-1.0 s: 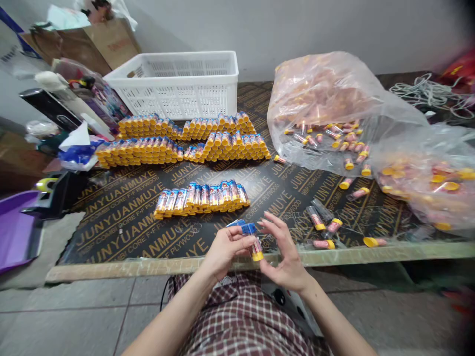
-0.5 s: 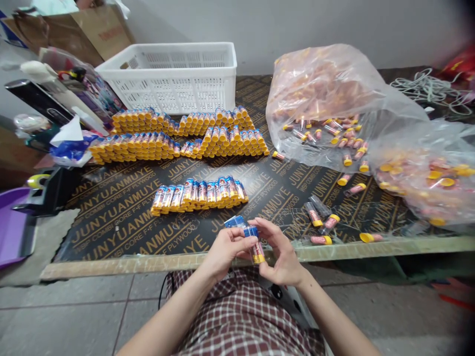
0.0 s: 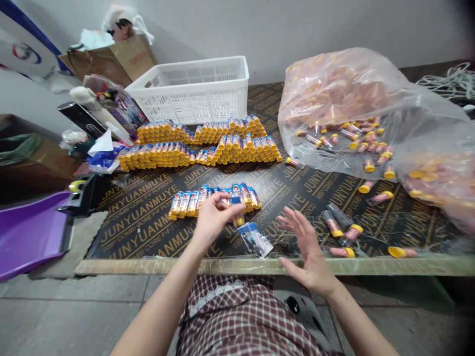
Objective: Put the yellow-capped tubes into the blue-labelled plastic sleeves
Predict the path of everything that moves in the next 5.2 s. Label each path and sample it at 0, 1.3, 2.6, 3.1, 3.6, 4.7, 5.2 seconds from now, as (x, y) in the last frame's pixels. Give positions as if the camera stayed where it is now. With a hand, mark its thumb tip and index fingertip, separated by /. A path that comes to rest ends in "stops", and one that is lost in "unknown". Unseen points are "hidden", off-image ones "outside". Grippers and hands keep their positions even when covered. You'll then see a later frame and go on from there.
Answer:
yellow-capped tube: (332, 223) (295, 227) (273, 235) (261, 240) (269, 257) (218, 198) hidden
blue-labelled plastic sleeve: hidden (253, 226) (246, 227) (250, 230) (266, 245) (218, 191) hidden
left hand: (248, 206)/(238, 203) (252, 225)/(243, 225) (242, 218)/(240, 222) (246, 220)/(244, 223) (273, 247)/(270, 244) (228, 189)/(217, 181) (248, 229)/(243, 229)
right hand: (282, 255)/(294, 214) (304, 237)/(299, 227) (286, 252)/(279, 237) (277, 256)/(266, 241) (277, 269)/(269, 230) (295, 239)/(298, 212) (337, 249)/(337, 242)

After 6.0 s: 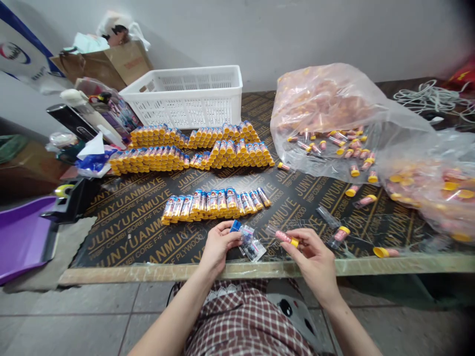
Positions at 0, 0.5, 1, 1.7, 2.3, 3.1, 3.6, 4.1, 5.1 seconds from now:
yellow-capped tube: (285, 238) (270, 239) (254, 244) (264, 259) (260, 255) hidden hidden hidden hidden
blue-labelled plastic sleeve: (242, 230) (241, 230) (243, 228) (262, 247) (257, 244) hidden hidden hidden hidden
yellow-capped tube: (353, 190) (353, 190) (353, 190) (353, 190) (353, 190) (332, 200) (323, 205) (308, 213) (255, 242)
yellow-capped tube: (340, 235) (340, 235) (340, 235) (340, 235) (340, 235) (340, 235) (333, 245) (332, 247) (329, 251)
left hand: (245, 232)/(237, 225) (235, 221)/(233, 228) (247, 229)/(242, 226) (267, 252)/(264, 252) (262, 247)/(259, 249) (242, 237)/(237, 242) (241, 235)/(241, 240) (243, 235)/(236, 238) (236, 221)/(237, 228)
right hand: (285, 241)/(285, 236) (281, 255)/(276, 239) (269, 259)/(257, 247) (270, 272)/(264, 233) (267, 268)/(260, 229) (313, 180)/(325, 164) (318, 207)/(315, 193) (304, 217)/(304, 207) (271, 258)/(262, 245)

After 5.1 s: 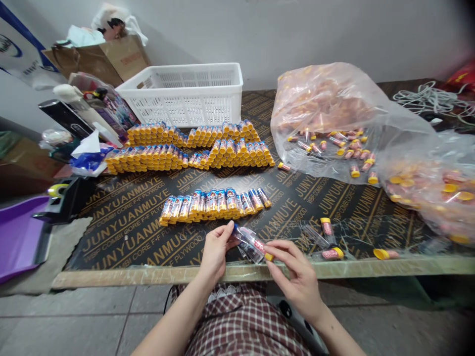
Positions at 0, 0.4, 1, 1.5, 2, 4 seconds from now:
yellow-capped tube: (257, 246) (257, 260) (262, 264) (256, 208) hidden hidden
blue-labelled plastic sleeve: (245, 236) (253, 245) (257, 250) (254, 202) hidden hidden
yellow-capped tube: (327, 229) (327, 229) (327, 229) (327, 229) hidden (244, 254)
blue-labelled plastic sleeve: hidden hidden hidden hidden (249, 241) (239, 237)
left hand: (236, 223)/(237, 231) (261, 247)/(256, 240) (267, 256)/(263, 248) (247, 234)/(243, 231) (240, 238)/(240, 243) (243, 235)/(239, 228)
right hand: (272, 262)/(263, 248) (267, 269)/(262, 233) (270, 277)/(261, 234) (262, 221)/(256, 189) (290, 204)/(294, 181) unknown

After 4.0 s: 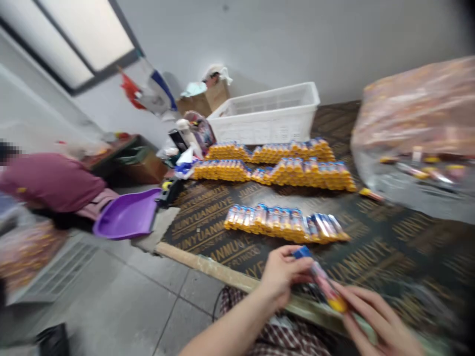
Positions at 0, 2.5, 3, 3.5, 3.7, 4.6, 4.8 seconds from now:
yellow-capped tube: (325, 286) hidden hidden (359, 287) (350, 298) (308, 279) (313, 285)
blue-labelled plastic sleeve: (309, 265) (304, 259) (302, 253) (300, 254) (306, 260) (299, 255) (305, 261)
left hand: (317, 264)/(307, 255) (313, 267)/(303, 264) (307, 253)/(301, 257) (300, 248)/(295, 253) (299, 246)/(296, 254) (312, 263)/(294, 247) (315, 266)/(303, 253)

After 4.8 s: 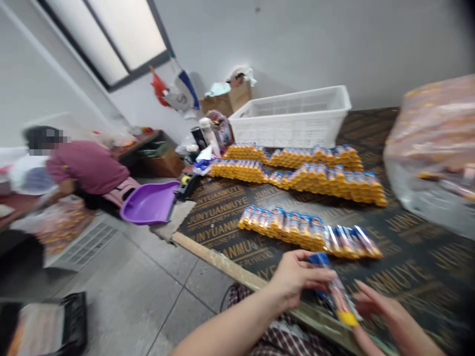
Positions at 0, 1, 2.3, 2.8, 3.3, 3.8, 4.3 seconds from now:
yellow-capped tube: (338, 297) (359, 320) hidden hidden hidden hidden hidden
blue-labelled plastic sleeve: (326, 271) (353, 300) hidden hidden hidden hidden hidden
yellow-capped tube: hidden hidden hidden hidden hidden (458, 319) (472, 331)
left hand: (338, 278)/(323, 263) (367, 303)/(359, 310) unknown

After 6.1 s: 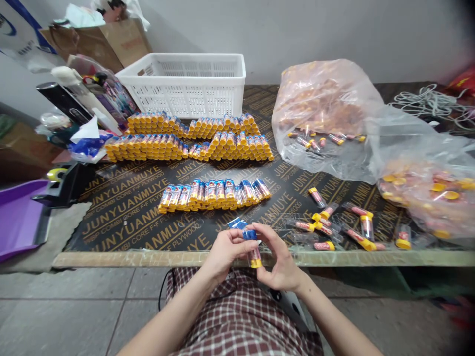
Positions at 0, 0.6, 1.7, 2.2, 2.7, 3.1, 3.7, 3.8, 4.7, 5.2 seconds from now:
yellow-capped tube: (318, 198) (318, 198) (319, 198) (320, 291) (345, 347) outside (300, 330) (299, 323) (256, 266) (252, 189)
blue-labelled plastic sleeve: hidden hidden (245, 231) (243, 236) (252, 255) (249, 252) (262, 265) (272, 274) (253, 251) (251, 182)
left hand: (260, 244)/(255, 239) (258, 242)/(253, 235) (236, 229)/(233, 232) (240, 240)/(236, 232) (239, 247)/(241, 251) (240, 245)/(243, 250) (267, 263)/(261, 254) (278, 280)/(269, 266) (263, 257)/(261, 250) (258, 184)/(255, 175)
right hand: (263, 265)/(255, 226) (260, 262)/(254, 223) (312, 192)/(313, 176) (309, 292)/(308, 278) outside (297, 344)/(327, 352) (306, 346)/(313, 340) (306, 343)/(305, 323) (265, 281)/(259, 238) (272, 185)/(269, 174)

